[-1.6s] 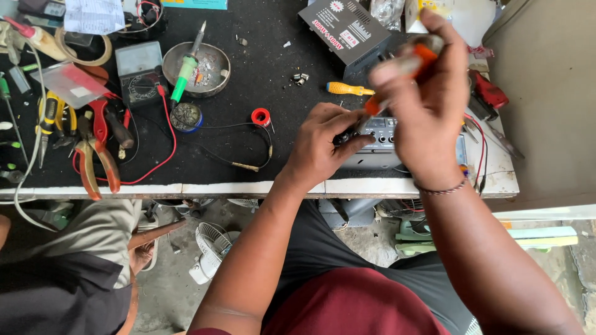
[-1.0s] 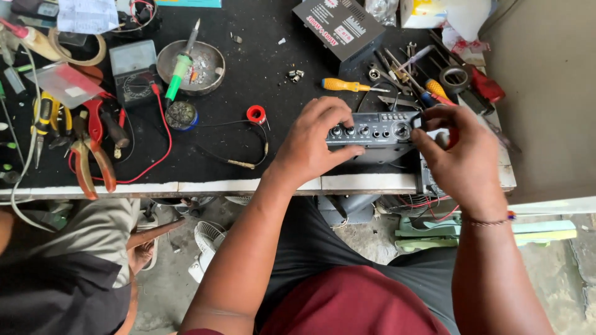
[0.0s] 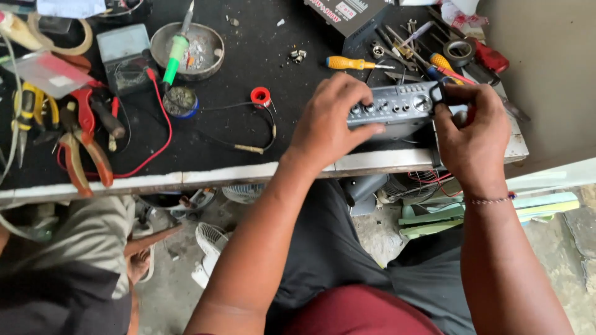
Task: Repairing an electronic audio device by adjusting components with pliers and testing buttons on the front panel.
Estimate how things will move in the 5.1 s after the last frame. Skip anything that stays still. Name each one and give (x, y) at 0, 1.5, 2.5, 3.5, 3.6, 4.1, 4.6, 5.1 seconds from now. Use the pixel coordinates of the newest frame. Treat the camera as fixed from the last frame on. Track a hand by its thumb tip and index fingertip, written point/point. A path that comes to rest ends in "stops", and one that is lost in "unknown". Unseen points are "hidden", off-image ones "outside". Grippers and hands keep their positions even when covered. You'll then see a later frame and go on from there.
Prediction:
orange-handled long-nose pliers: (465, 115) (461, 127) (464, 125) (445, 46) (444, 46) (437, 39) (429, 36) (414, 43)
small gray audio amplifier with knobs: (391, 107) (393, 108) (393, 106) (391, 91) stops
left hand: (380, 129)/(366, 106) (379, 127)/(372, 104) (376, 127)/(369, 100) (376, 120)/(374, 82) (377, 120)/(378, 81) (378, 119)/(381, 76) (377, 119)/(379, 81) (377, 119)/(375, 86)
right hand: (442, 108)/(447, 94) (443, 110)/(452, 99) (440, 112)/(454, 99) (492, 13)/outside (487, 15)/outside (486, 1)/outside (476, 17)/outside (452, 25)/outside

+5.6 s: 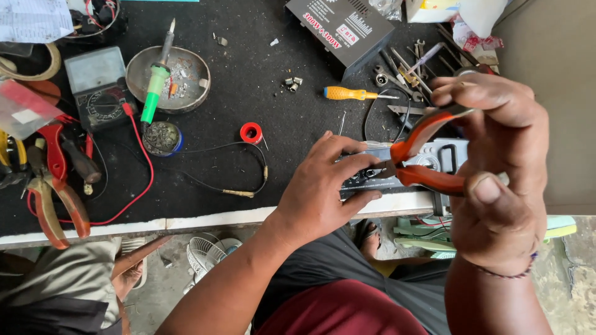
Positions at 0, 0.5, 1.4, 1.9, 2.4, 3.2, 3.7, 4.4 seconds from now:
orange-handled long-nose pliers: (415, 158) (416, 156) (407, 148) (416, 149) (395, 164) (420, 141) (427, 149) (461, 141)
left hand: (378, 194)/(376, 162) (379, 192)/(375, 161) (381, 190)/(378, 160) (379, 192)/(374, 165) (385, 189)/(367, 160) (371, 171)/(388, 144) (369, 174)/(390, 148) (382, 181)/(382, 147)
right hand: (482, 181)/(471, 106) (418, 196)/(463, 91) (384, 165)/(430, 79) (416, 171)/(417, 126) (465, 118)/(415, 106) (508, 119)/(485, 71) (542, 154)/(493, 70) (586, 119)/(552, 100)

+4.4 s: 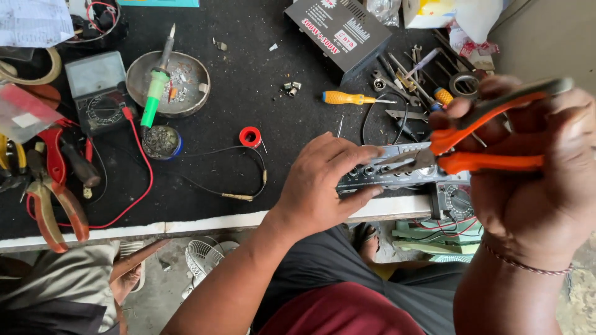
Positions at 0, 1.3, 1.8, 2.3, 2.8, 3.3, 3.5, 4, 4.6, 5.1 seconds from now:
orange-handled long-nose pliers: (456, 149) (420, 150) (413, 149) (417, 152) (409, 147) (403, 149) (402, 151) (402, 149) (402, 146) (408, 143)
left hand: (379, 186)/(379, 153) (384, 185)/(370, 163) (384, 183)/(368, 162) (383, 183)/(369, 160) (384, 179)/(378, 149) (382, 177)/(376, 155) (382, 176)/(373, 154) stops
right hand: (576, 129)/(544, 109) (463, 144)/(455, 133) (444, 149)/(439, 140) (444, 185)/(400, 138) (433, 142)/(430, 96) (427, 153)/(429, 74) (424, 186)/(415, 76) (407, 181)/(419, 92) (409, 168)/(428, 78) (431, 156)/(463, 36)

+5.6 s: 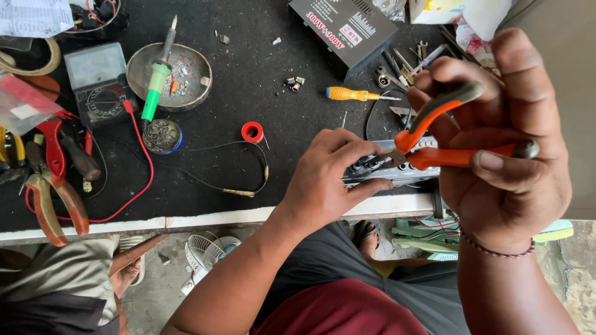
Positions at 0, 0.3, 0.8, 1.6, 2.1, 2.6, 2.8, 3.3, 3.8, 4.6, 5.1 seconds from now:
orange-handled long-nose pliers: (426, 144) (430, 144) (428, 143) (422, 154) (422, 152) (418, 141) (419, 143) (410, 141) (402, 140) (404, 139) (411, 141)
left hand: (391, 184)/(379, 152) (390, 184)/(379, 152) (390, 184)/(381, 151) (391, 184)/(381, 148) (392, 183)/(381, 151) (384, 170)/(383, 145) (358, 162)/(385, 141) (368, 158)/(383, 149) (367, 158)/(380, 146) (372, 157)/(381, 146) (372, 157)/(382, 144)
right hand: (484, 164)/(506, 42) (492, 164)/(520, 43) (488, 167)/(502, 56) (469, 178)/(447, 124) (466, 138)/(433, 122) (443, 131)/(440, 67) (459, 121)/(444, 76) (449, 128)/(439, 62) (439, 142)/(422, 76) (443, 135)/(432, 65) (453, 130)/(438, 69)

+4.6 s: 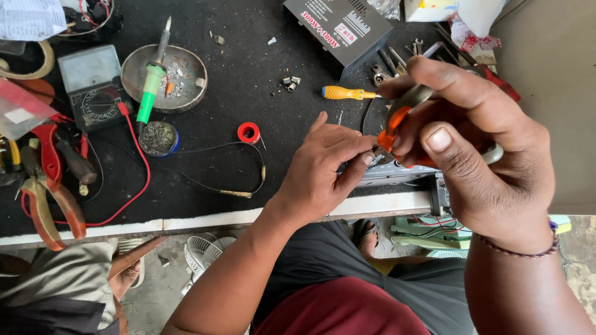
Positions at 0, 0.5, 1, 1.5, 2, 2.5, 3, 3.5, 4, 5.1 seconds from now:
orange-handled long-nose pliers: (398, 138) (405, 140) (405, 140) (405, 137) (406, 139) (405, 138) (417, 130) (452, 183) (429, 191) (429, 193)
left hand: (368, 157)/(376, 145) (368, 156)/(378, 143) (368, 156)/(377, 142) (368, 154)/(377, 142) (366, 153)/(378, 144) (363, 149)/(377, 144) (364, 151)/(377, 145) (348, 158)/(366, 140) (352, 168)/(348, 163) (369, 184)/(355, 162)
right hand: (435, 133)/(424, 63) (446, 129)/(431, 68) (445, 125)/(414, 69) (448, 116)/(416, 66) (442, 111)/(417, 92) (445, 99)/(420, 84) (463, 83)/(468, 36) (416, 172)/(430, 139) (397, 183)/(414, 150) (400, 183)/(416, 153)

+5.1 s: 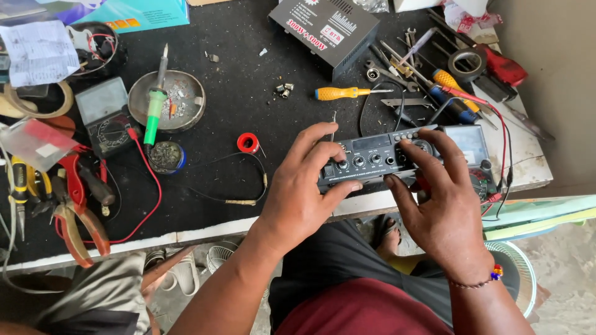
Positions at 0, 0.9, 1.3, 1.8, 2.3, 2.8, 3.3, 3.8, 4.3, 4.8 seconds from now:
orange-handled long-nose pliers: (422, 186) (420, 188) (420, 189) (419, 189) (418, 188) (418, 190) (477, 167) (391, 141) (387, 142) (382, 144)
left hand: (358, 182)/(341, 163) (358, 184)/(341, 162) (357, 185)/(340, 164) (358, 184)/(347, 163) (357, 183)/(342, 161) (358, 181)/(352, 162) (361, 178)/(339, 148) (357, 172)/(343, 157) (357, 172)/(340, 154) (354, 173)/(336, 143)
right hand: (391, 179)/(404, 146) (390, 182)/(405, 146) (389, 184)/(405, 148) (388, 184)/(406, 147) (386, 186)/(405, 148) (385, 190)/(405, 146) (560, 132)/(533, 100) (431, 104)/(436, 53) (424, 110)/(430, 60) (436, 131)/(438, 56)

